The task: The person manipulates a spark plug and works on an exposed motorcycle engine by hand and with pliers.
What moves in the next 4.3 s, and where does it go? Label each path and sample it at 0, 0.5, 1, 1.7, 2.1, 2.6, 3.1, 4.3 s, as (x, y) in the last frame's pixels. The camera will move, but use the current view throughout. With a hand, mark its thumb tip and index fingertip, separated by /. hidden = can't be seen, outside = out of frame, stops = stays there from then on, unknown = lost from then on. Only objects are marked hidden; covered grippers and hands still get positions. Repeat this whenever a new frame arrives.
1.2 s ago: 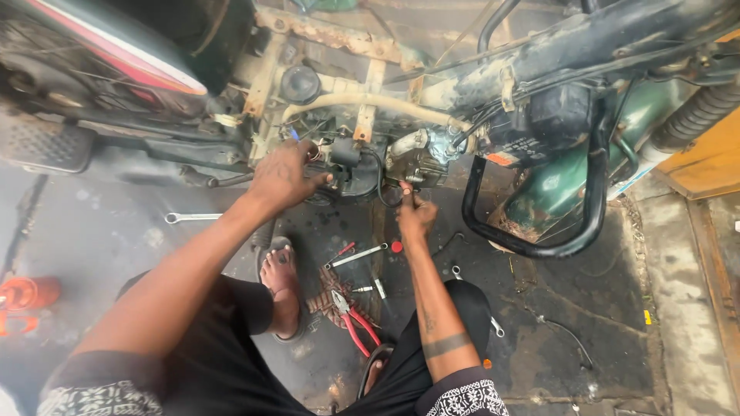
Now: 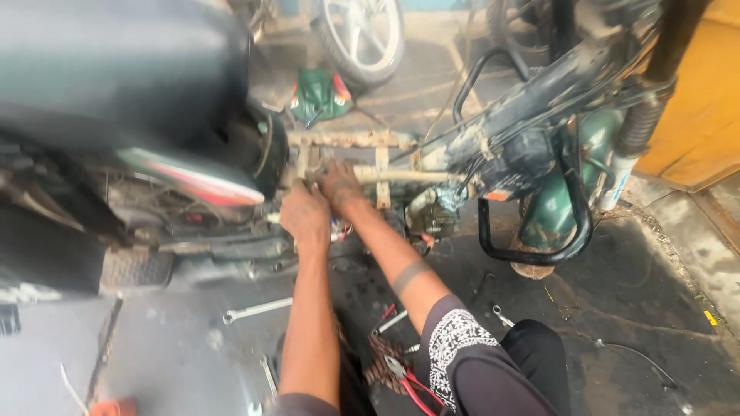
left hand: (316, 185)/(307, 187) (364, 165)/(352, 163) (377, 172)/(364, 166) outside outside outside outside outside
right hand: (320, 188)/(313, 175) (414, 11)/outside outside outside outside outside outside outside

